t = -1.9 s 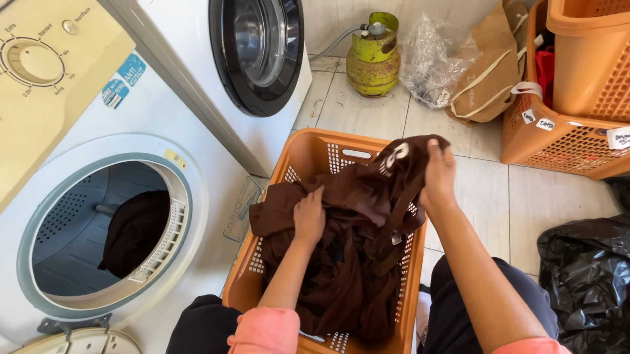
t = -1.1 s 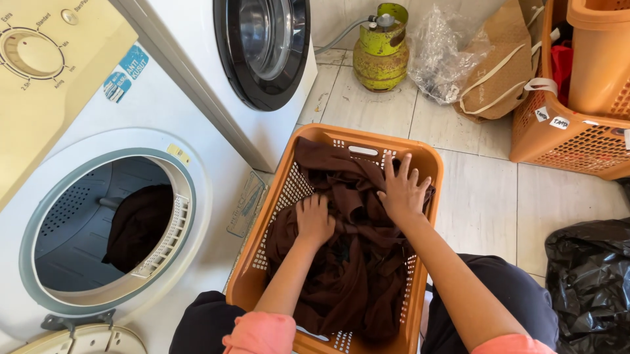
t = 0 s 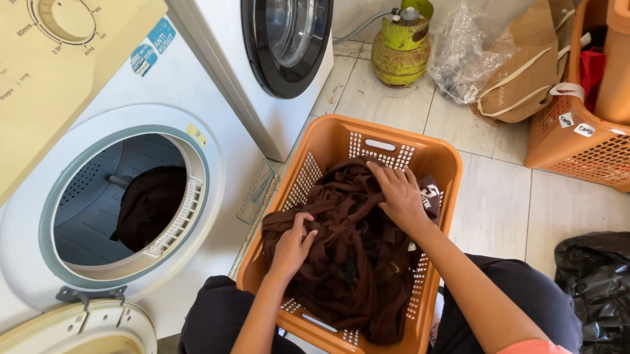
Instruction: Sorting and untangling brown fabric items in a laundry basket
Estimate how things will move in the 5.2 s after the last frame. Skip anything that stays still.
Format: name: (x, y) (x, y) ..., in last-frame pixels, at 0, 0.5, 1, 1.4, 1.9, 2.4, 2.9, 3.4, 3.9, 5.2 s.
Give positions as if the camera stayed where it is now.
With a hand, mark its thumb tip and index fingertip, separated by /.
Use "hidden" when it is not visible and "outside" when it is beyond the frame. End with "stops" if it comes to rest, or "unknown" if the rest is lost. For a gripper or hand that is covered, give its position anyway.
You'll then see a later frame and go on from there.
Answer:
tangled bundle of brown fabric: (349, 246) (315, 234) (296, 219) (299, 219) (296, 219) (291, 205) (290, 181) (307, 197) (327, 214) (369, 252)
left hand: (314, 234)/(310, 222) (331, 239)/(324, 231) (310, 239)/(318, 221) (310, 230)/(308, 222) (309, 241)/(314, 215) (286, 215)/(302, 191) (327, 230)/(292, 192) (301, 231)/(303, 207) (286, 192)/(287, 187) (362, 231)/(349, 202)
right hand: (383, 208)/(370, 162) (345, 224)/(339, 212) (342, 211)/(346, 212) (350, 208)/(348, 188) (338, 238)/(338, 228) (328, 240)/(348, 248) (358, 215)/(372, 226) (351, 211)/(367, 230) (357, 266)/(397, 267) (359, 218)/(373, 238)

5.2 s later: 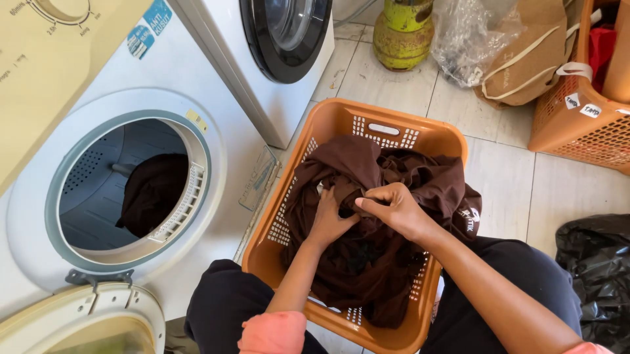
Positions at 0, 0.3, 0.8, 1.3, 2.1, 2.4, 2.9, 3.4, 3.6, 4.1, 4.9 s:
tangled bundle of brown fabric: (369, 221) (359, 227) (353, 206) (363, 204) (365, 208) (337, 233) stops
small dark grey glove: (359, 256) (359, 256) (359, 256) (359, 256) (344, 217) (338, 208) (358, 214) (363, 210) (369, 213) (345, 210) (277, 221)
left hand: (362, 215)/(349, 187) (344, 220)/(333, 204) (340, 197)/(329, 206) (336, 171)/(318, 166) (333, 223)/(337, 220) (323, 222)/(329, 214) (340, 217)/(348, 212) (335, 201)/(343, 194) (338, 200)/(345, 203) (314, 202)/(318, 215) (267, 222)/(273, 220)
right hand: (359, 201)/(373, 221) (367, 186)/(374, 202) (366, 219)/(404, 199) (398, 268)/(400, 241) (392, 260)/(384, 234) (389, 262)/(381, 235) (363, 216)/(358, 216) (399, 196)/(395, 199) (403, 193)/(400, 200) (395, 180)/(397, 187) (315, 193)/(309, 199)

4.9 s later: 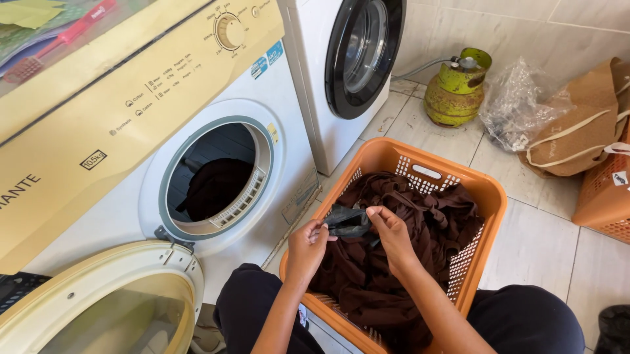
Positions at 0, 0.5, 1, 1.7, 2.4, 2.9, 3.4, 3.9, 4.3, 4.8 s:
tangled bundle of brown fabric: (392, 251) (392, 251) (392, 251) (392, 251) (392, 251) (392, 251) (392, 251) (392, 251) (380, 232) (393, 244)
small dark grey glove: (349, 222) (342, 221) (343, 221) (325, 206) (252, 186) outside (5, 67) outside hidden hidden
left hand: (325, 227)/(330, 226) (324, 213)/(335, 215) (330, 204)/(336, 208) (329, 200)/(334, 197) (231, 194)/(231, 185) outside outside (241, 173)/(238, 154) (375, 264)/(366, 249) (343, 261)/(328, 242)
right hand: (371, 211)/(364, 215) (361, 193)/(357, 193) (367, 202)/(367, 199) (362, 210)/(361, 189) (292, 151)/(288, 129) (79, 31)/(68, 21) (49, 56)/(10, 7) (366, 209)/(358, 203) (390, 275)/(394, 260) (476, 249)/(474, 246)

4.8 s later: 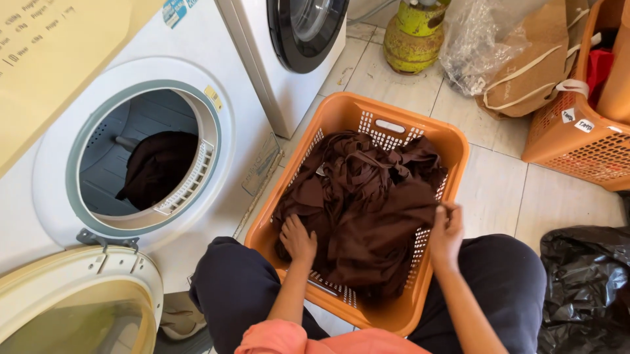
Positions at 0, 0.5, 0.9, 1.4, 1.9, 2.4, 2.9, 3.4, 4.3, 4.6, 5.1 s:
tangled bundle of brown fabric: (359, 211) (360, 207) (363, 211) (371, 202) (370, 208) (359, 206) (355, 206) (365, 217) (362, 222) stops
left hand: (313, 233)/(294, 216) (353, 232)/(333, 222) (346, 244)/(332, 219) (392, 209)/(362, 176) (342, 229)/(352, 216) (331, 203)/(327, 199) (313, 205)/(322, 209) (302, 214)/(305, 225) (340, 230)/(331, 216) (336, 239)/(341, 230) (354, 234)/(354, 199)
right hand: (441, 207)/(439, 203) (352, 290)/(358, 232) (436, 176)/(422, 173) (453, 132)/(438, 139) (461, 160)/(456, 158) (350, 226)/(358, 200) (366, 195)/(364, 188) (394, 220)/(388, 216) (355, 212)/(360, 182) (378, 196)/(376, 187) (396, 200)/(391, 198)

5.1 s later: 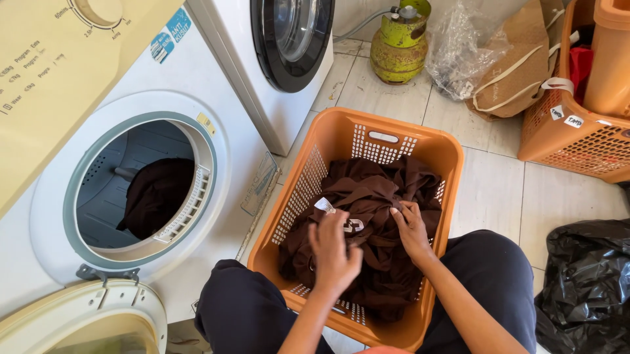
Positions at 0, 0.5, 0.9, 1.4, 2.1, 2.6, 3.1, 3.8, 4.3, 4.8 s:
left hand: (353, 247)/(350, 212) (359, 238)/(353, 236) (335, 232)/(330, 242) (346, 227)/(334, 245) (340, 245)/(339, 222) (359, 252)/(350, 260) (364, 268)/(348, 273) (367, 247)/(365, 260) (359, 247)/(353, 263) (358, 225)/(352, 220)
right hand: (393, 209)/(389, 207) (392, 225)/(385, 230) (350, 208)/(355, 189) (346, 213)/(352, 204) (377, 260)/(378, 241) (380, 244)/(379, 231) (393, 218)/(386, 216) (364, 223)/(375, 218) (370, 235)/(379, 224) (363, 293)/(346, 273)

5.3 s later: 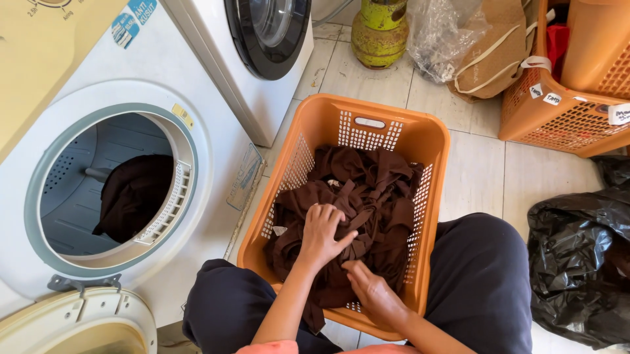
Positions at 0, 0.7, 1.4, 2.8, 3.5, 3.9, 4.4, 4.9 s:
tangled bundle of brown fabric: (345, 224) (341, 226) (342, 228) (347, 230) (345, 227) (342, 226) (331, 235) (339, 228)
left hand: (354, 231)/(340, 222) (341, 220)/(336, 210) (343, 231)/(332, 219) (346, 231)/(360, 209) (339, 223)/(336, 209) (336, 212)/(330, 219) (319, 193)/(310, 206) (343, 226)/(332, 220)
right hand: (351, 281)/(342, 266) (357, 232)/(362, 227) (370, 273)/(359, 251) (399, 209)/(401, 203) (349, 237)/(355, 215) (335, 252)/(345, 240) (361, 283)/(358, 273) (382, 269)/(367, 250)

